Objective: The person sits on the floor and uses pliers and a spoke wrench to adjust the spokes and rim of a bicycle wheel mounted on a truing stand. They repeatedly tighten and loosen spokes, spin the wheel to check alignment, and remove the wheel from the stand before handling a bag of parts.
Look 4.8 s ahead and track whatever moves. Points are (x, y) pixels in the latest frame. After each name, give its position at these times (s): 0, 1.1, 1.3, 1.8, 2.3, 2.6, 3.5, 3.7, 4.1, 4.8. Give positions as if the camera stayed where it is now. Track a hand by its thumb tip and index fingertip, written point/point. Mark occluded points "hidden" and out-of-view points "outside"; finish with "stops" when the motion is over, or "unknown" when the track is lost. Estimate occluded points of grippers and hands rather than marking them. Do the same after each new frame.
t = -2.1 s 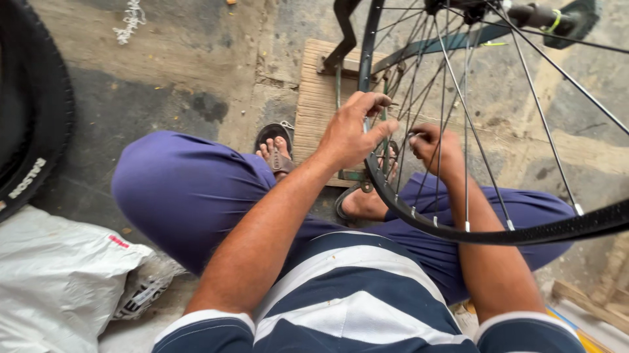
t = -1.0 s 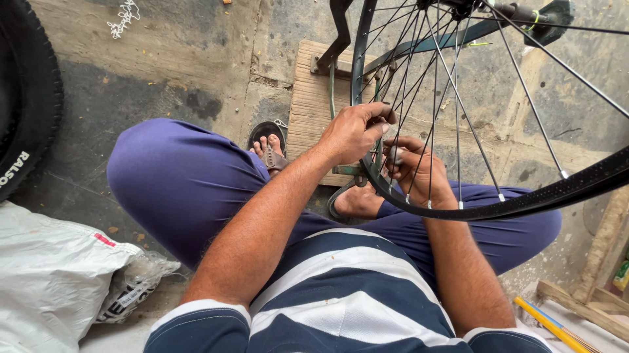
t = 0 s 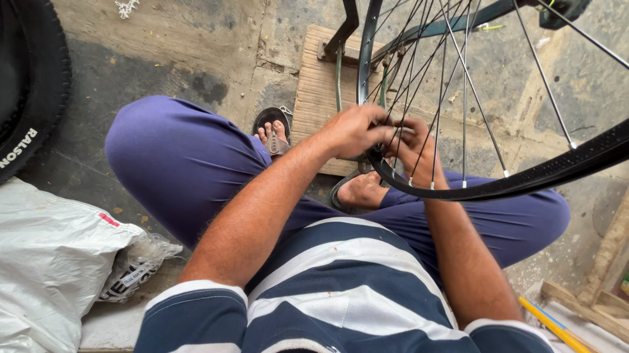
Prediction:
black spoked bicycle wheel: (457, 8) outside outside outside outside (441, 19) outside outside (442, 10) (449, 17)
small round silver spoke wrench: hidden (397, 149) (418, 150) (400, 150) (371, 109) (381, 141) (399, 157) (400, 160) (383, 151) (392, 136)
left hand: (386, 136)/(386, 125) (401, 155)/(410, 136) (409, 147)/(419, 140) (401, 152)/(412, 143) (377, 126)/(379, 116) (382, 149)/(386, 135) (409, 165)/(410, 146) (406, 166)/(410, 156) (388, 114)/(382, 102) (396, 136)/(395, 126)
right hand: (390, 140)/(389, 130) (405, 175)/(406, 164) (425, 173)/(427, 163) (409, 171)/(411, 160) (388, 171)/(392, 166) (400, 173)/(410, 169) (409, 178)/(409, 175) (414, 185)/(415, 177) (396, 159)/(388, 141) (396, 152)/(396, 137)

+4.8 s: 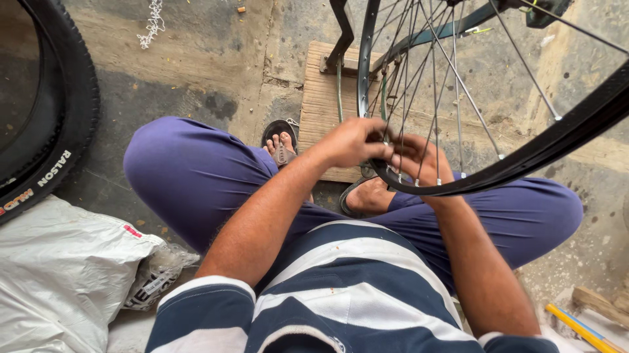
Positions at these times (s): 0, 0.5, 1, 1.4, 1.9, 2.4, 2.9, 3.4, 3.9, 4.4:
black spoked bicycle wheel: (437, 8) outside outside outside (512, 32) (460, 42) (465, 42) (467, 43) (477, 44) (474, 19)
small round silver spoke wrench: (386, 145) (399, 164) (411, 164) (388, 146) (416, 126) (420, 128) (414, 137) (399, 158) (407, 150) (411, 142)
left hand: (390, 145)/(389, 133) (399, 166)/(404, 153) (414, 170)/(422, 153) (386, 158)/(382, 140) (477, 202)/(472, 176) (395, 194)/(398, 175) (399, 194)/(403, 176) (400, 197)/(404, 178) (415, 203)/(416, 184) (410, 103)/(402, 99)
right hand: (393, 162)/(392, 145) (410, 186)/(411, 180) (417, 189)/(417, 179) (395, 149)/(393, 140) (420, 121)/(421, 113) (427, 124)/(428, 118) (411, 141)/(405, 139) (406, 136)/(399, 158) (415, 126)/(403, 152) (415, 143)/(413, 125)

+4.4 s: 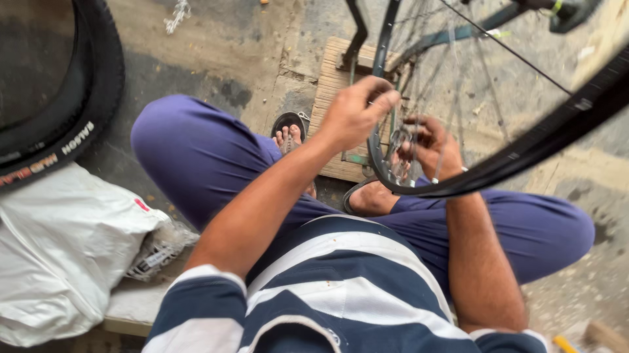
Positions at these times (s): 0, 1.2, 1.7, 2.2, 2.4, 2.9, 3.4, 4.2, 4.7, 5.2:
black spoked bicycle wheel: (467, 10) outside outside (470, 14) (467, 19) outside outside (459, 10) (435, 11) (465, 4)
small round silver spoke wrench: (401, 140) (393, 152) (401, 143) (403, 148) (407, 152) (406, 149) (408, 153) (395, 149) (401, 158) (407, 169)
left hand: (394, 96)/(389, 92) (403, 158)/(403, 146) (405, 148)/(408, 138) (408, 156)/(402, 142) (408, 161)/(404, 149) (419, 157)/(409, 142) (408, 168)/(401, 151) (391, 132)/(389, 123) (385, 153)/(382, 145) (404, 165)/(411, 161)
right hand: (405, 142)/(405, 123) (401, 183)/(402, 174) (413, 187)/(416, 181) (432, 189)/(437, 181) (434, 191)/(440, 182) (409, 181)/(410, 171) (420, 165)/(416, 148) (383, 155)/(389, 133) (389, 178)/(407, 164) (415, 194)/(416, 182)

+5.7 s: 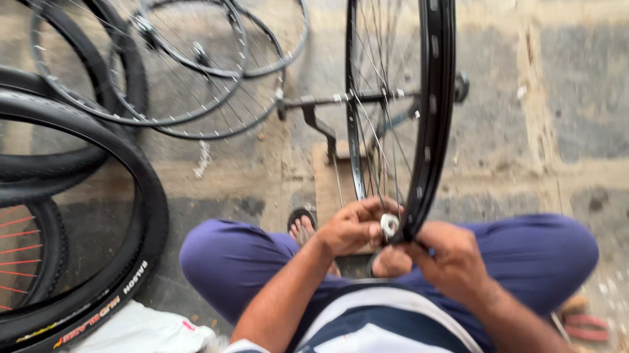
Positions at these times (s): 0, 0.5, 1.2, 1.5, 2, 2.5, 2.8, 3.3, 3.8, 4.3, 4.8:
black spoked bicycle wheel: (371, 96) (372, 103) (385, 118) (382, 123) (383, 125) (382, 126) (380, 126) (381, 119) (369, 106) (367, 105) (371, 107)
small round silver spoke wrench: (389, 225) (375, 212) (398, 187) (402, 192) (393, 223) (396, 222) (396, 222) (399, 202) (375, 206) (361, 210) (363, 207)
left hand: (376, 227)/(394, 213) (369, 216)/(366, 201) (371, 249)/(368, 233) (369, 251)/(367, 236) (370, 251)/(368, 235) (373, 252)/(368, 235) (377, 253)/(369, 235) (372, 252)/(370, 237) (362, 182)/(349, 160) stops
right hand: (405, 249)/(402, 237) (370, 220)/(364, 205) (391, 191)/(398, 174) (395, 196)/(393, 184) (384, 206)/(384, 217) (386, 193)/(386, 217) (386, 191)/(387, 218) (388, 193)/(387, 193) (370, 203)/(368, 196) (363, 212)/(364, 203) (356, 209)/(366, 205)

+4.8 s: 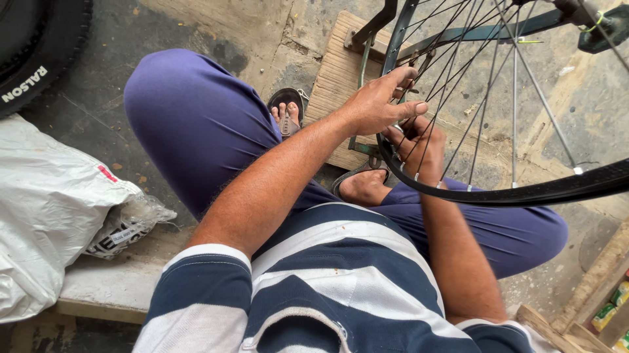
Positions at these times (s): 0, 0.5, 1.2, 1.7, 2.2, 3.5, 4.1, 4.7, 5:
black spoked bicycle wheel: (506, 8) (505, 2) (514, 11) outside outside outside (500, 9) outside outside
small round silver spoke wrench: (395, 130) (422, 131) (408, 140) (399, 128) (402, 135) (400, 127) (408, 149) (406, 154) (397, 149)
left hand: (427, 106)/(416, 70) (413, 102)/(412, 92) (419, 113)/(420, 107) (411, 110)/(412, 103) (405, 145)/(401, 134) (405, 134)/(408, 119) (405, 156)/(419, 143) (413, 162)/(417, 144) (402, 164)/(409, 148)
right hand: (387, 130)/(399, 129) (415, 139)/(426, 131) (413, 141)/(413, 125) (402, 135)/(402, 124) (402, 155)/(410, 142) (414, 179)/(423, 170) (418, 185)/(427, 180) (415, 186)/(423, 177) (420, 184)/(418, 168)

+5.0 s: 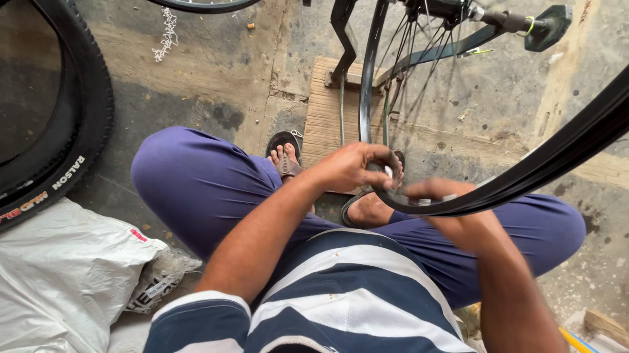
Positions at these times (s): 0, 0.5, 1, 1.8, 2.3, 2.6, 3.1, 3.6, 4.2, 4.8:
black spoked bicycle wheel: (437, 10) (441, 17) (443, 32) (440, 6) (453, 7) (434, 8) (506, 19) (443, 13) (450, 21) (444, 19)
small round silver spoke wrench: (388, 173) (384, 167) (380, 162) (393, 178) (406, 173) hidden hidden hidden (417, 152) (385, 146)
left hand: (395, 186)/(400, 170) (391, 139)/(385, 132) (389, 141)/(386, 133) (387, 169)/(398, 163) (403, 173)/(415, 155) (388, 159)/(375, 140) (451, 151)/(436, 135) (383, 193)/(384, 181) (393, 196)/(399, 182) (392, 109)/(385, 101)
right hand: (417, 203)/(412, 187) (382, 156)/(376, 139) (380, 171)/(382, 152) (404, 199)/(409, 178) (409, 193)/(409, 172) (405, 158)/(401, 148) (395, 146)/(394, 139) (429, 155)/(431, 149) (423, 147)/(425, 138) (386, 142)/(384, 130)

